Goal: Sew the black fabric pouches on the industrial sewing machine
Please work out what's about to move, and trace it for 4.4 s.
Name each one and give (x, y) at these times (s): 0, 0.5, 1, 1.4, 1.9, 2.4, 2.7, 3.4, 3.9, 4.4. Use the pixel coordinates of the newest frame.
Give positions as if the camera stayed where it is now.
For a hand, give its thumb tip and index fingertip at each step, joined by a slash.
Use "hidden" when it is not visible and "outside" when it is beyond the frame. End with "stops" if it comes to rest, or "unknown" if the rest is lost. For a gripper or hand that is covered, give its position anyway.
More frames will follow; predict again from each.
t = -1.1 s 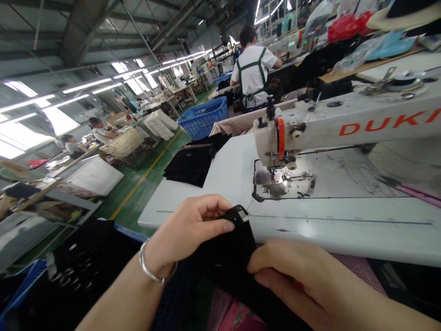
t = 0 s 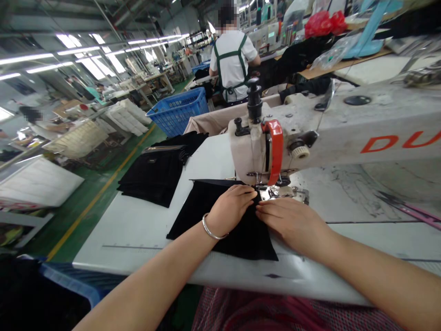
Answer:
black fabric zipper pouch: (220, 222) (222, 225) (223, 222) (222, 218) (223, 219) (224, 218) (225, 218) (224, 218) (221, 209) (224, 207)
left hand: (254, 202)/(260, 195) (254, 206)/(262, 198) (259, 216)/(262, 200) (255, 258)/(271, 236) (245, 243)/(259, 227) (254, 249)/(270, 234) (245, 243)/(259, 227) (262, 256)/(273, 240) (261, 245)/(272, 230) (263, 253)/(274, 248)
right hand: (267, 221)/(256, 217) (271, 222)/(257, 220) (273, 225)/(258, 220) (282, 203)/(280, 198) (285, 275)/(278, 264) (285, 274)/(274, 272) (285, 275)/(270, 268) (287, 277)/(276, 276) (284, 264)/(273, 260) (286, 265)/(276, 262)

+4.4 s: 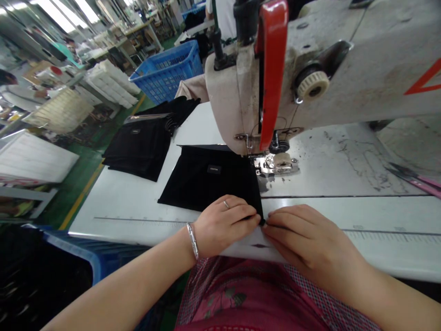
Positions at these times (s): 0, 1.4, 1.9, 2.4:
black fabric zipper pouch: (212, 180) (207, 143) (207, 140) (195, 166)
left hand: (251, 226)/(263, 221) (246, 167)/(251, 168) (242, 165)/(250, 164) (219, 190)/(233, 177)
right hand: (274, 238)/(263, 234) (265, 186)/(258, 176) (267, 183)/(261, 179) (279, 177)/(275, 176)

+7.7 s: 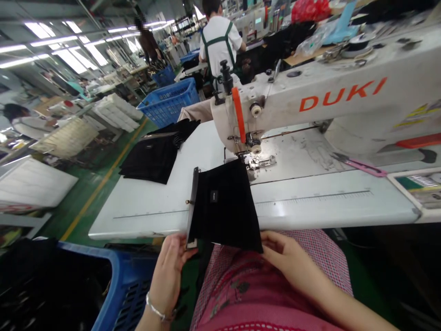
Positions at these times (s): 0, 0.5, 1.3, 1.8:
left hand: (179, 238)/(186, 239) (218, 247)/(212, 231) (251, 254)/(261, 248) (253, 249)/(259, 249)
right hand: (257, 246)/(252, 246) (256, 246)/(254, 257) (257, 254)/(262, 269) (271, 255)/(259, 250)

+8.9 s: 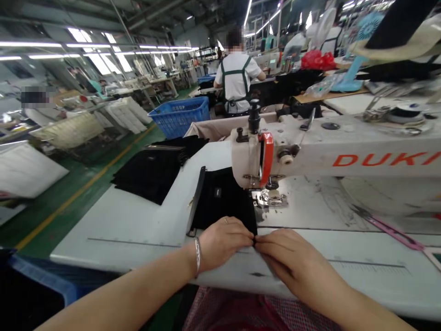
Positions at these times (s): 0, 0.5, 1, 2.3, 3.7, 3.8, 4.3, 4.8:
black fabric zipper pouch: (223, 202) (222, 187) (222, 172) (202, 211) (220, 235) (219, 235) (218, 207) (217, 187)
left hand: (246, 243)/(256, 247) (244, 215)/(254, 220) (244, 197)/(250, 200) (238, 212)/(239, 208) (267, 288)/(269, 253) (266, 287)/(267, 255) (253, 247)/(258, 230) (248, 219)/(252, 207)
right hand: (269, 257)/(255, 251) (265, 226)/(253, 225) (261, 215)/(254, 209) (275, 209)/(274, 207) (284, 259)/(293, 271) (281, 251)/(279, 259) (272, 232)/(255, 230) (269, 220)/(253, 209)

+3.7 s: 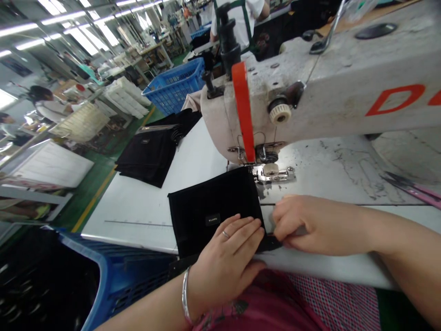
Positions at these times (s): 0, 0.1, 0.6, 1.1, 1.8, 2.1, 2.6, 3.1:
black fabric zipper pouch: (215, 216) (215, 215) (213, 187) (211, 166) (213, 162) stops
left hand: (266, 267)/(268, 233) (264, 265)/(267, 234) (251, 227)/(257, 209) (247, 197)/(252, 185) (242, 185)/(246, 185) (244, 189)/(248, 188) (249, 191)/(252, 189) (248, 186)/(251, 187)
right hand: (286, 239)/(295, 252) (283, 231)/(279, 239) (273, 210)/(254, 209) (271, 197)/(254, 187) (268, 185)/(276, 185) (263, 194)/(264, 189) (267, 194)/(262, 191) (262, 193)/(258, 193)

